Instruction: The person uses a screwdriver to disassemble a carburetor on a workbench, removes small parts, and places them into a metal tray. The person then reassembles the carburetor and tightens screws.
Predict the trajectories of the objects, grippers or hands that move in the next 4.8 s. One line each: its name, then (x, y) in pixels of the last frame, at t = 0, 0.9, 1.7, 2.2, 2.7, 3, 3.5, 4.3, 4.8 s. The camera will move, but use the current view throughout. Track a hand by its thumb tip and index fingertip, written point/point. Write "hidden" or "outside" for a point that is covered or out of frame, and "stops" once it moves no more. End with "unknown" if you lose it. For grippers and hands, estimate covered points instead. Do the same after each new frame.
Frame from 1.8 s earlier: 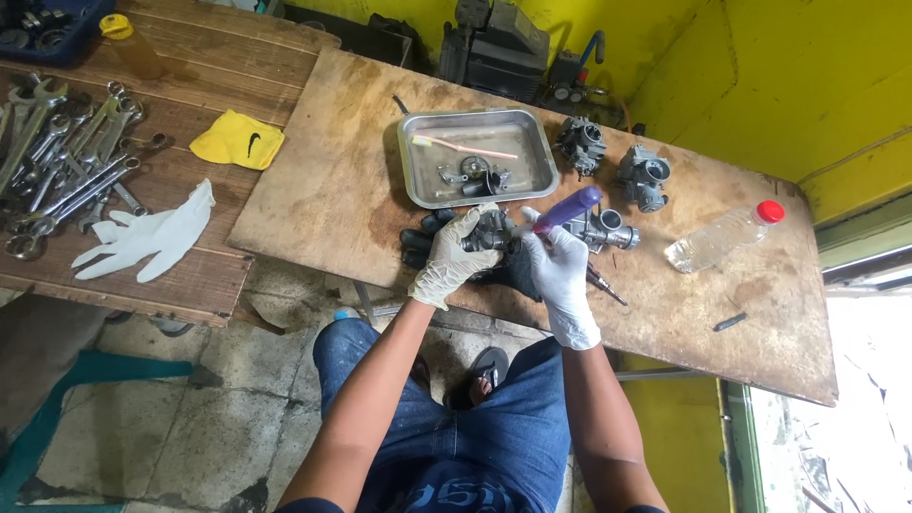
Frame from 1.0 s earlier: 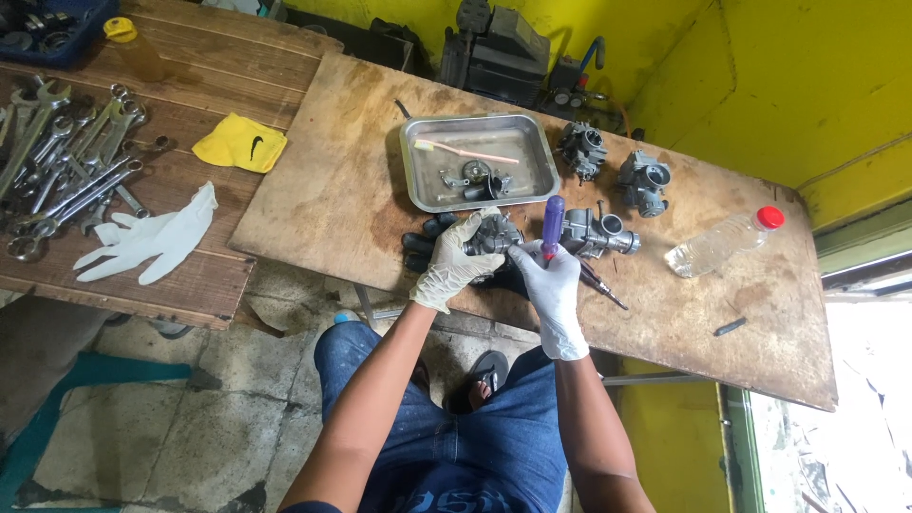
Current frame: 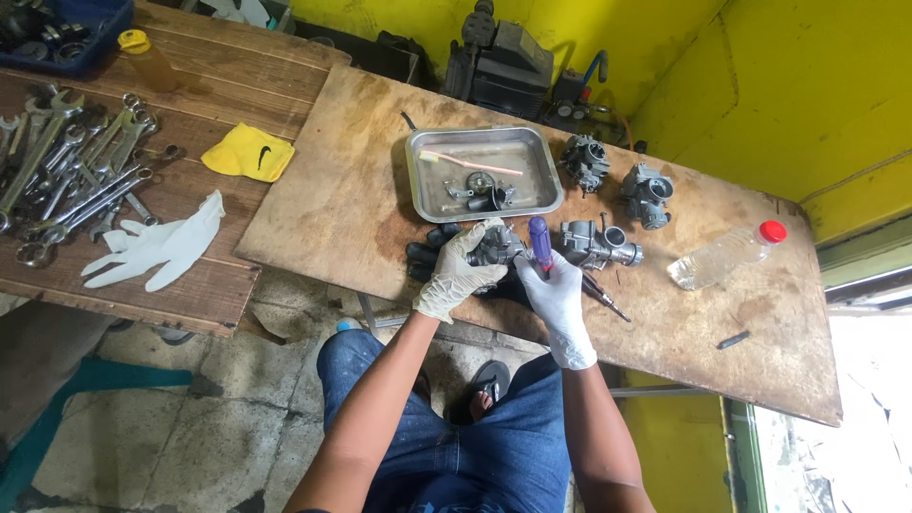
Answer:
purple-handled screwdriver: (542, 247) (549, 186) (595, 185) (525, 213) (529, 212) (530, 212) (525, 214) (505, 217) (497, 209)
right hand: (517, 262)/(524, 263) (525, 209)/(528, 211) (562, 196)/(570, 173) (487, 228)/(498, 208) (491, 228)/(502, 208) (491, 224)/(501, 204) (488, 225)/(578, 175) (529, 182)/(512, 180) (509, 188)/(487, 193)

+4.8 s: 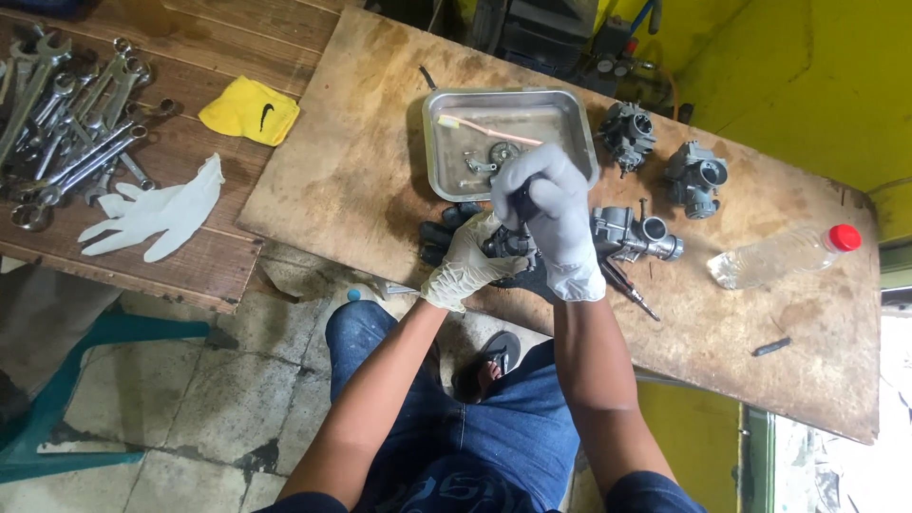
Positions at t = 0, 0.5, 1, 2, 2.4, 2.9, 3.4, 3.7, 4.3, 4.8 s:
purple-handled screwdriver: (523, 207) (532, 201) (533, 207) (534, 221) (536, 223) (528, 221) (528, 221) (541, 219) (536, 220) (531, 221)
left hand: (542, 264)/(520, 206) (532, 261)/(516, 203) (540, 270)/(524, 201) (541, 265)/(525, 201) (541, 262)/(525, 201) (535, 257)/(518, 201) (541, 264)/(520, 198) (539, 262)/(517, 202) (531, 239)/(519, 211) (521, 223)/(517, 218)
right hand: (540, 184)/(512, 184) (559, 154)/(528, 186) (563, 177)/(550, 206) (518, 202)/(540, 185) (525, 203)/(546, 189) (522, 196)/(527, 192) (528, 196)/(532, 197) (550, 188)/(573, 183) (535, 195)/(556, 184) (549, 187)/(547, 188)

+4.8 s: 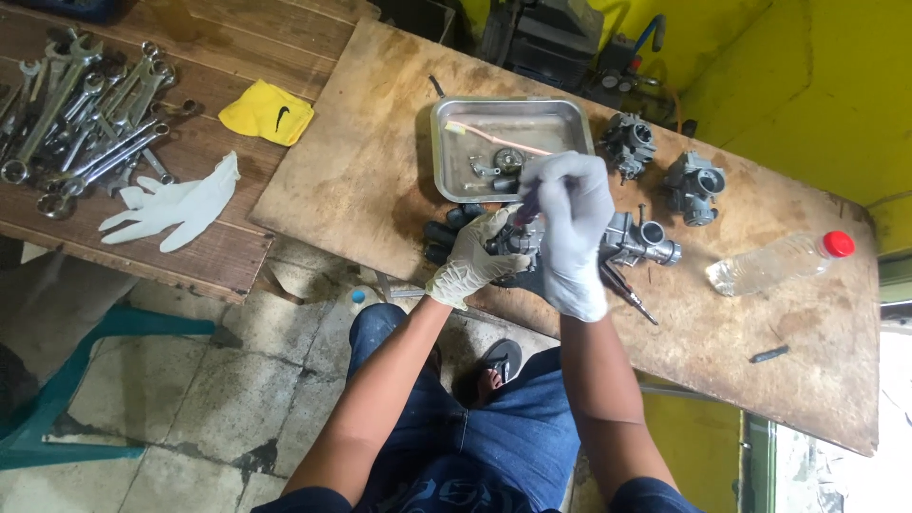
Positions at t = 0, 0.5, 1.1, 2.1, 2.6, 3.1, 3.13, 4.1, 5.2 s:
purple-handled screwdriver: (529, 209) (518, 196) (525, 200) (505, 203) (512, 206) (591, 218) (589, 218) (535, 209) (520, 214)
left hand: (522, 221)/(519, 216) (509, 210)/(511, 218) (523, 239)/(516, 182) (540, 215)/(537, 196) (522, 248)/(513, 171) (534, 279)/(526, 202) (535, 279)/(526, 203) (535, 281)/(520, 203) (541, 276)/(524, 195)
right hand: (546, 177)/(544, 179) (538, 164)/(519, 171) (544, 170)/(519, 166) (508, 190)/(525, 177) (544, 176)/(550, 166) (651, 186)/(662, 176) (644, 186)/(654, 177) (557, 182)/(559, 169) (527, 194)/(529, 180)

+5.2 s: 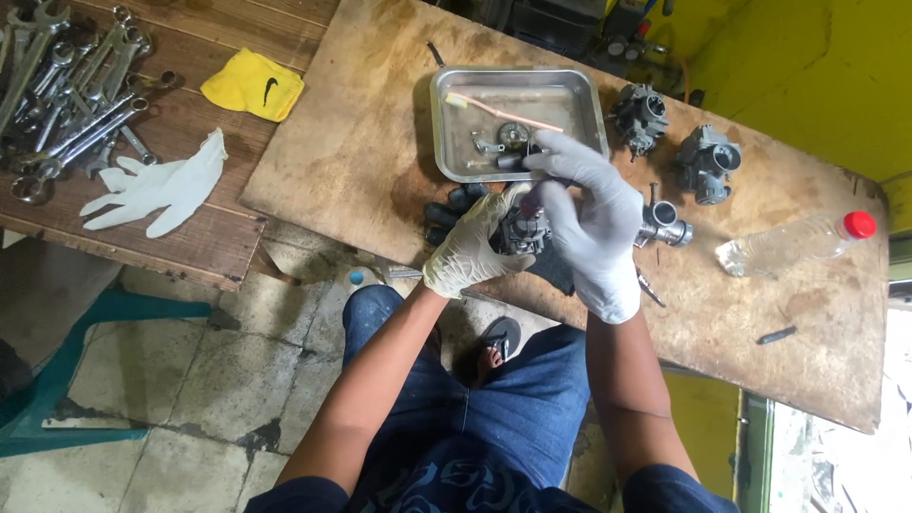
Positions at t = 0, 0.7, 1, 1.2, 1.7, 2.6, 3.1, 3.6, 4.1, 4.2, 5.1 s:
purple-handled screwdriver: (533, 201) (552, 182) (547, 189) (551, 190) (558, 191) (564, 189) (554, 189) (539, 189) (545, 192) (543, 194) (535, 202)
right hand: (541, 179)/(543, 163) (536, 178)/(574, 156) (519, 189)/(555, 162) (535, 182)/(567, 158) (540, 189)/(591, 167) (561, 187)/(610, 154) (561, 181)/(580, 151) (522, 191)/(549, 158) (566, 182)/(561, 154) (555, 176)/(566, 155) (546, 178)/(548, 162)

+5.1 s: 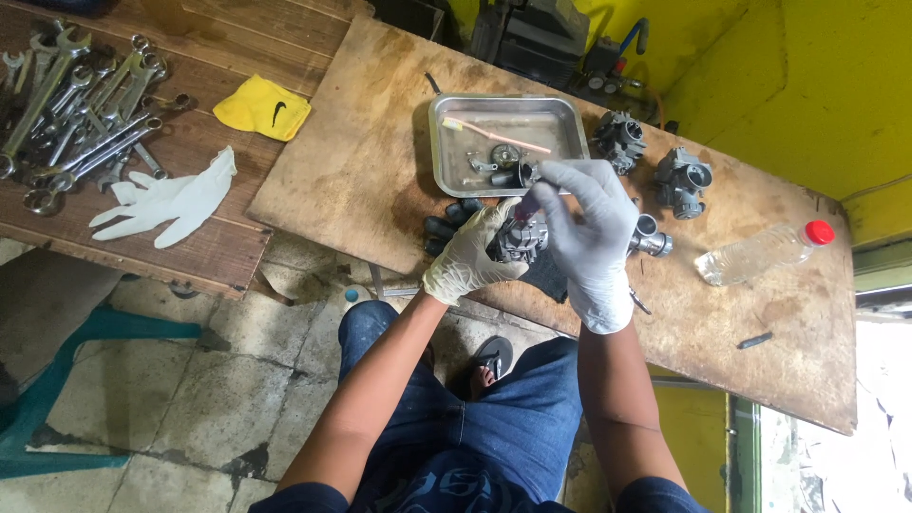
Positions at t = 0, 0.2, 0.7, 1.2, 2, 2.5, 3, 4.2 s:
purple-handled screwdriver: (530, 202) (532, 196) (527, 203) (537, 193) (547, 207) (615, 255) (582, 303) (581, 308)
grey metal carburetor: (519, 238) (519, 237) (520, 238) (518, 240) (514, 238) (533, 237) (528, 250) (530, 254)
left hand: (541, 269)/(529, 190) (543, 268)/(531, 189) (538, 266)/(526, 191) (538, 268)/(523, 193) (532, 271)/(525, 188) (522, 268)/(555, 200) (496, 260)/(543, 242) (517, 272)/(541, 251)
right hand: (539, 181)/(540, 166) (546, 175)/(532, 159) (531, 181)/(537, 163) (543, 179)/(537, 146) (544, 212)/(558, 192) (628, 261)/(630, 248) (601, 318)/(595, 306) (575, 316)/(588, 300)

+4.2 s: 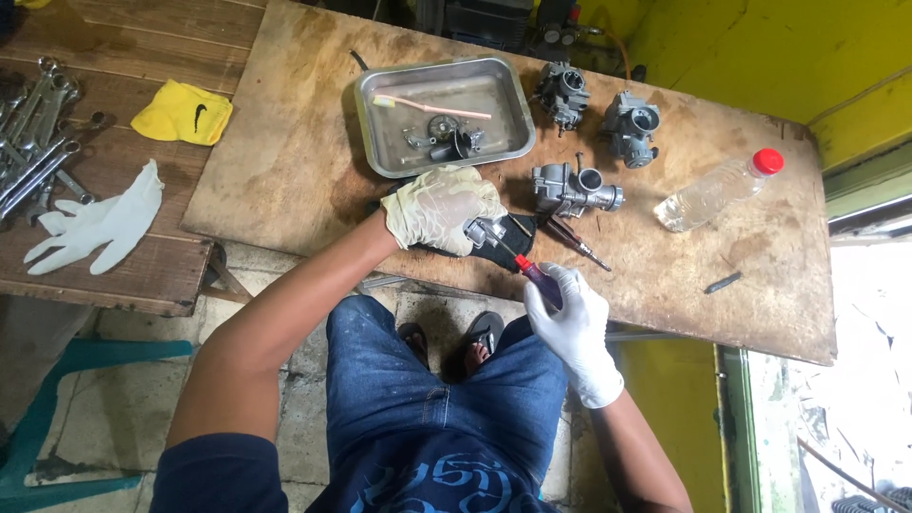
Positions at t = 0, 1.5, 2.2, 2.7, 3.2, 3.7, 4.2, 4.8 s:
purple-handled screwdriver: (536, 276) (585, 268) (583, 257) (579, 261) (577, 260) (577, 273) hidden hidden
right hand: (530, 285)/(541, 268) (514, 239)/(520, 239) (507, 233)/(510, 231) (502, 232)/(507, 233) (498, 230)/(502, 229) (501, 230)/(500, 225) (485, 230)/(486, 220) (514, 205)/(518, 204)

